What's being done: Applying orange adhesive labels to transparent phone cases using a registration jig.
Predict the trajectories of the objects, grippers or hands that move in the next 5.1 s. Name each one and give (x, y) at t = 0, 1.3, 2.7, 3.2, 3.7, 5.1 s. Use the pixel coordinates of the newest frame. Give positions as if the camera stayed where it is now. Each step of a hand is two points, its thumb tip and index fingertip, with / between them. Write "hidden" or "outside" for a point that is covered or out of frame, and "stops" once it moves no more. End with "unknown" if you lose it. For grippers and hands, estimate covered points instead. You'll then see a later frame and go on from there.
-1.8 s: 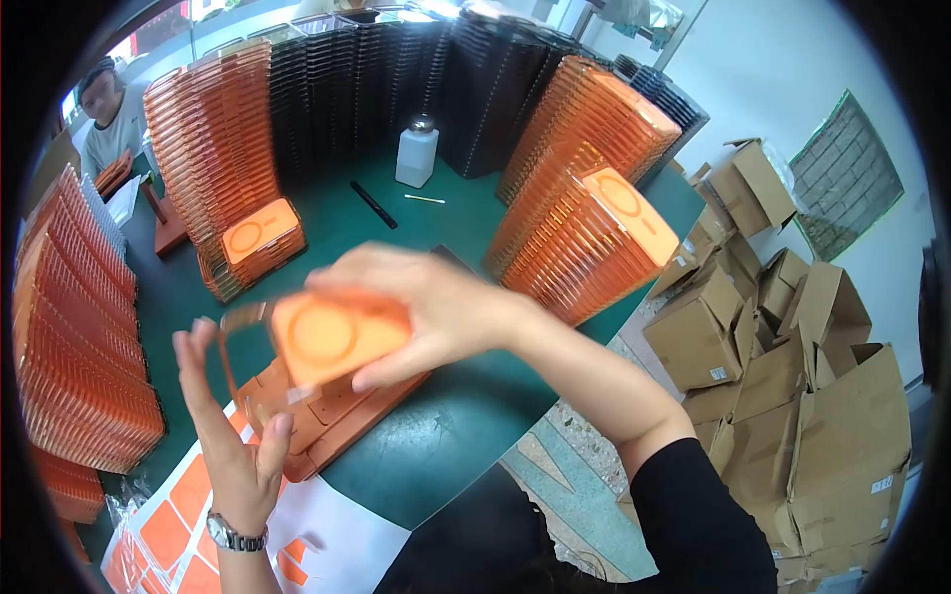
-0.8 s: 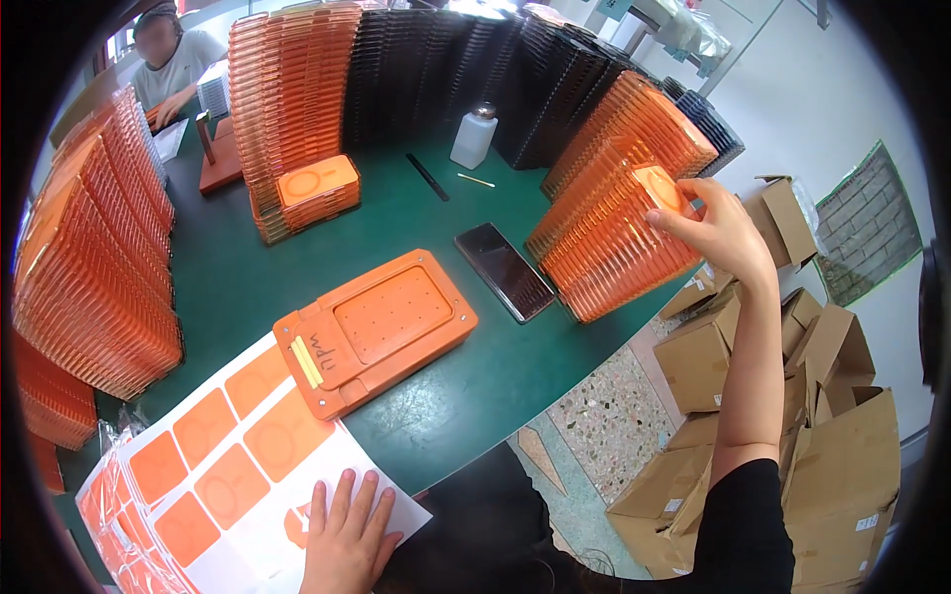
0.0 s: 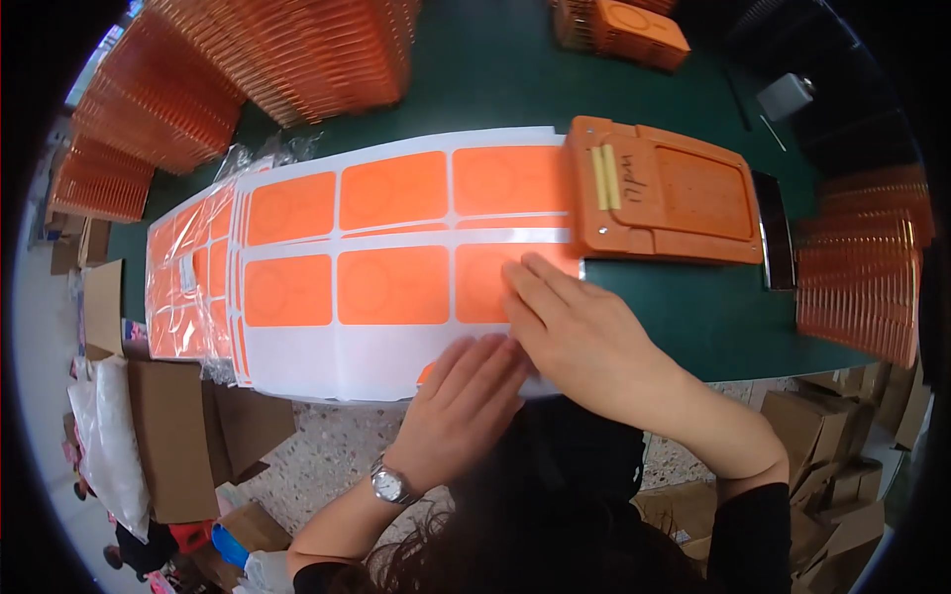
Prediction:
clear phone case with orange back: (629, 24) (629, 24) (587, 43) (653, 180) (670, 190) hidden
orange adhesive label: (508, 282) (703, 180) (724, 197) hidden hidden hidden
white label backing sheet: (401, 324) (420, 314) stops
left hand: (511, 407)/(525, 369) (513, 138)/(521, 112) (474, 143)/(467, 146) (556, 223)/(557, 210) (549, 213)/(521, 130) (496, 313)/(507, 260)
right hand: (541, 342)/(534, 316) (697, 160)/(703, 154) (744, 197)/(732, 176) (770, 162)/(748, 156) (710, 170)/(705, 199) unknown

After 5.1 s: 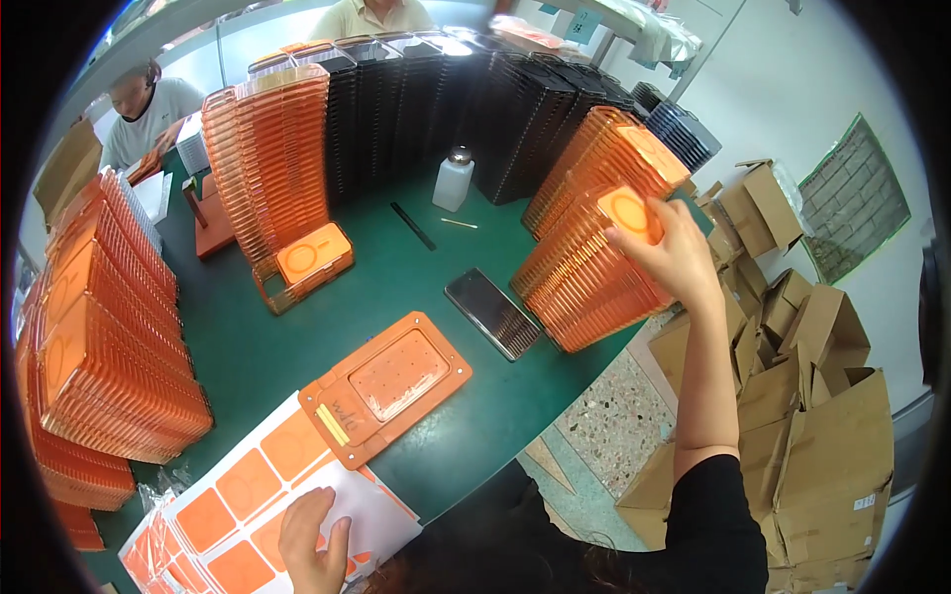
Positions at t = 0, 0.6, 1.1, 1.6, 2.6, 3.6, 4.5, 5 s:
clear phone case with orange back: (627, 209) (662, 213) (628, 244) stops
orange adhesive label: (279, 538) (279, 538) (291, 535) (301, 534) (301, 537) (290, 544) (272, 506) (394, 376)
white label backing sheet: (305, 546) (312, 542) (314, 547) (326, 545) (307, 556) (315, 553) (334, 539) (328, 536)
left hand: (340, 524)/(323, 496) (388, 539)/(371, 522) (397, 558)/(382, 546) (401, 562)/(387, 554) (281, 569)/(253, 552) (293, 569)/(274, 542) (291, 562)/(270, 541) (250, 379)/(244, 355)
right hand: (612, 233)/(652, 205) (668, 239)/(670, 224) (331, 549)/(317, 537) (334, 546)/(308, 533) (292, 548)/(277, 541) (287, 523)/(275, 516) (291, 506)/(282, 501) (425, 421)/(415, 406)

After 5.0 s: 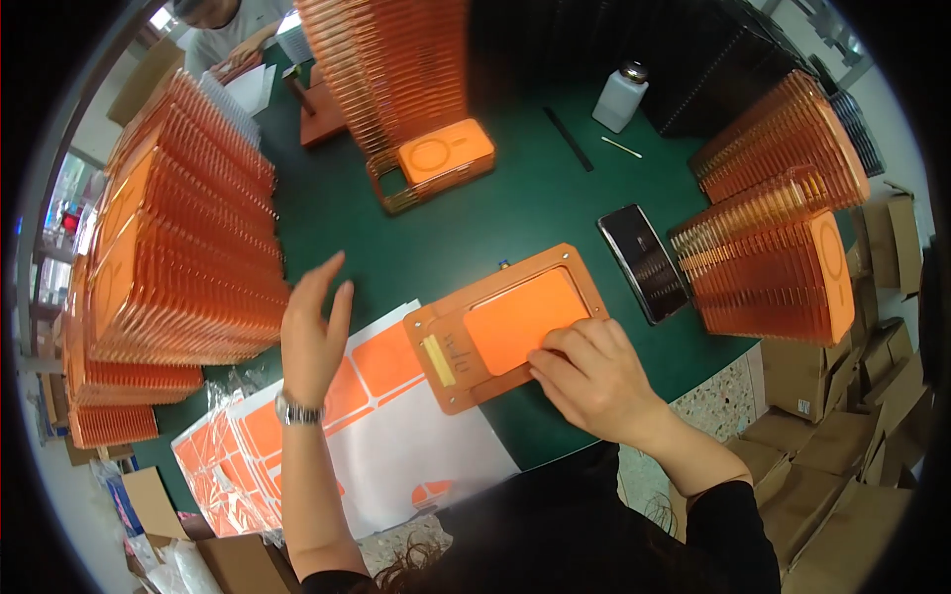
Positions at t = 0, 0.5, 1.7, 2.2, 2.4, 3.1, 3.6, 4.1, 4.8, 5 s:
clear phone case with orange back: (432, 157) (432, 157) (501, 316) (497, 325) (502, 322) (502, 317) (822, 217) (826, 220) (836, 262) (836, 262)
orange adhesive label: (304, 488) (304, 488) (304, 488) (304, 488) (304, 488) (304, 488) (304, 488) (304, 488) (329, 516) (327, 515)
white label backing sheet: (409, 460) (409, 460) (409, 460) (409, 460) (409, 460) (409, 460) (409, 460) (409, 460) (407, 477) (402, 480)
left hand: (344, 287)/(340, 258) (383, 202)/(376, 190) (452, 392)/(443, 352) (441, 384)/(390, 328) (450, 382)/(394, 321) (462, 379)/(382, 304) (301, 504)/(256, 507) (320, 523)/(271, 528) (362, 543)/(359, 531) (359, 541)/(358, 529)
right hand: (546, 375)/(540, 358) (537, 381)/(538, 365) (622, 274)/(615, 275) (548, 257)/(554, 266) (556, 280)/(562, 254) (542, 360)/(522, 258) (810, 252)/(845, 230) (840, 252)/(854, 221) (370, 532)/(349, 528) (365, 534)/(344, 532)

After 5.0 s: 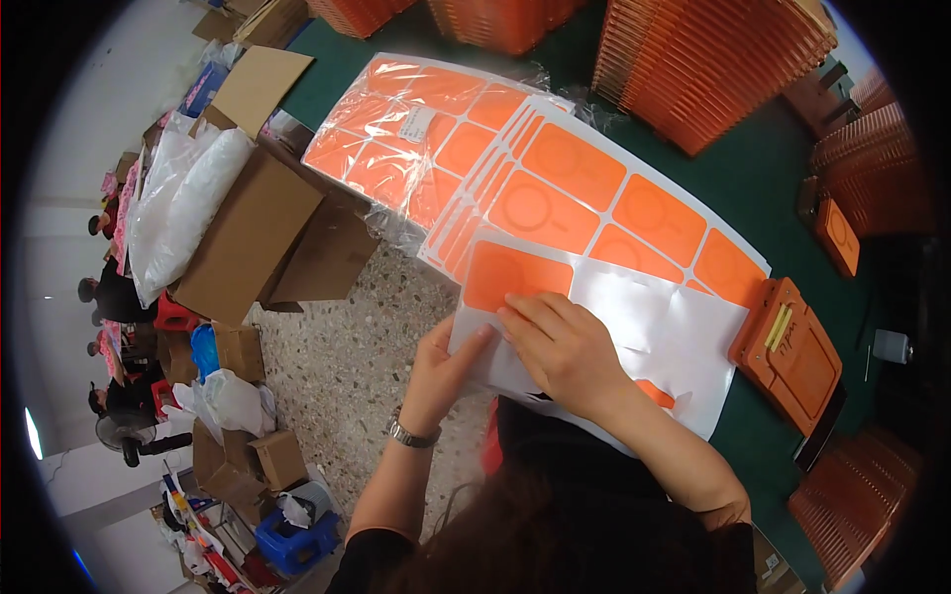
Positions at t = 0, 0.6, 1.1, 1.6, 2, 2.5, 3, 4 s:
clear phone case with orange back: (834, 229) (834, 229) (834, 229) (834, 229) (834, 229) (834, 225) (841, 229) (784, 354)
orange adhesive label: (517, 281) (503, 311) (850, 352) (813, 381) (800, 374) (808, 369) (806, 370) hidden
white label backing sheet: (602, 339) (602, 362) (449, 330) hidden hidden hidden hidden hidden
left hand: (485, 331)/(493, 319) (490, 370)/(490, 355) (416, 353)/(423, 346) (424, 258)/(427, 258) (264, 260)/(229, 268) (798, 207)/(801, 199) (795, 222)/(792, 217) (745, 342)/(753, 263)
right hand: (519, 337)/(511, 313) (518, 353)/(511, 342) (892, 354)/(885, 338) (828, 351)/(833, 351) (809, 349)/(814, 349) (833, 422)/(838, 407) (814, 389)/(825, 378) (813, 377)/(814, 367)

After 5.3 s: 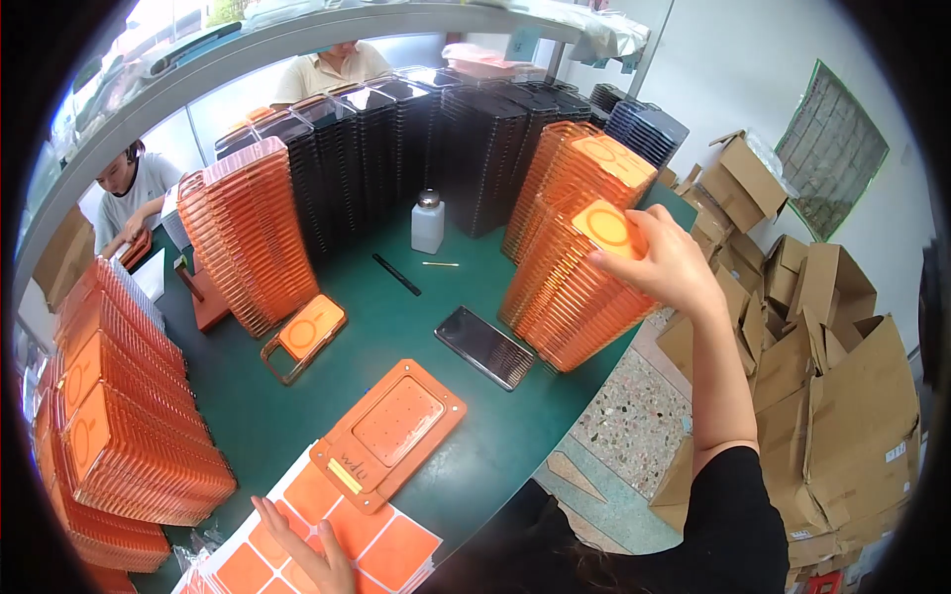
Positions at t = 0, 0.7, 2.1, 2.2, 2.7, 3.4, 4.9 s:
clear phone case with orange back: (606, 226) (616, 235) (619, 247) stops
clear phone case with orange back: (305, 336) (305, 336) (305, 336) (305, 336) (305, 336) (292, 346) (389, 431)
orange adhesive label: (398, 552) (398, 552) (397, 572) (401, 572) (395, 420) (391, 425) hidden
left hand: (312, 523)/(261, 500) (364, 552)/(311, 528) (352, 546)/(345, 523) (353, 547)/(344, 524) (286, 460)/(277, 440) (272, 397)/(270, 396) (372, 498)/(318, 458)
right hand: (596, 261)/(629, 223) (609, 277)/(642, 235) (410, 553)/(400, 551) (414, 557)/(403, 555) (436, 439)/(422, 430) (406, 444)/(410, 440) (436, 434)/(402, 370)

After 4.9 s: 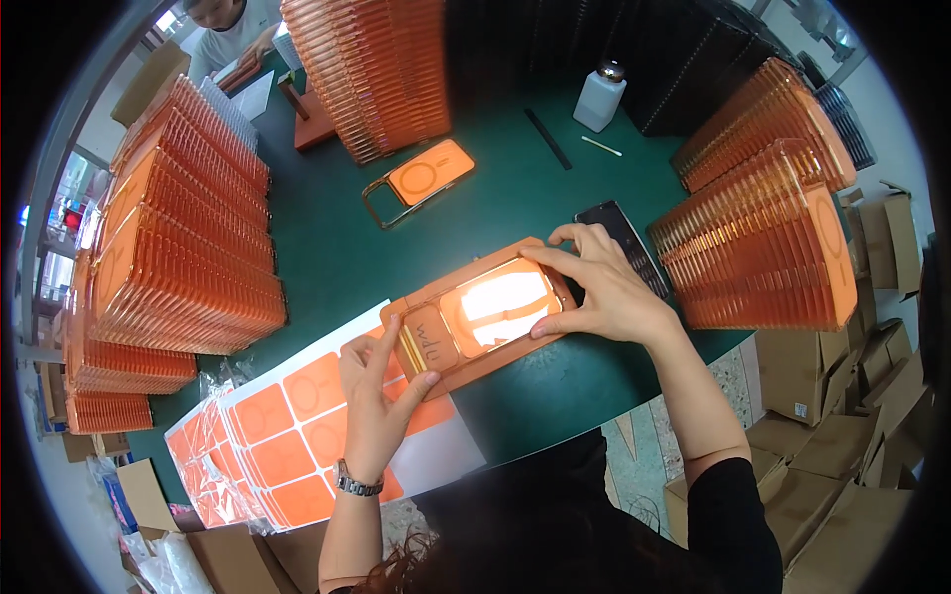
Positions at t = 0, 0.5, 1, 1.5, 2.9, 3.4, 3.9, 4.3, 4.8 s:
clear phone case with orange back: (487, 312) (487, 305) (828, 213) (829, 218) (836, 241) stops
clear phone case with orange back: (419, 183) (419, 183) (419, 183) (419, 183) (419, 183) (419, 183) (418, 185) (412, 239) (494, 310)
orange adhesive label: (421, 408) (421, 408) (421, 408) (421, 408) (422, 449) (508, 308) (498, 307) (507, 303) hidden
white sheet of orange labels: (339, 435) (339, 435) (339, 435) (339, 435) (342, 456) (352, 451) stops
left hand: (435, 380)/(392, 316) (437, 387)/(337, 297) (370, 405)/(319, 343) (350, 412)/(322, 373) (361, 416)/(356, 378) (368, 265)/(359, 237) (388, 233)/(378, 227) (350, 310)/(350, 312) (434, 384)/(420, 362)
right hand: (540, 337)/(531, 248) (513, 357)/(486, 252) (810, 227)/(843, 208) (809, 243)/(847, 205) (423, 469)/(415, 461) (525, 358)/(517, 343) (503, 362)/(506, 350) (487, 361)/(497, 358) (553, 250)/(551, 253)

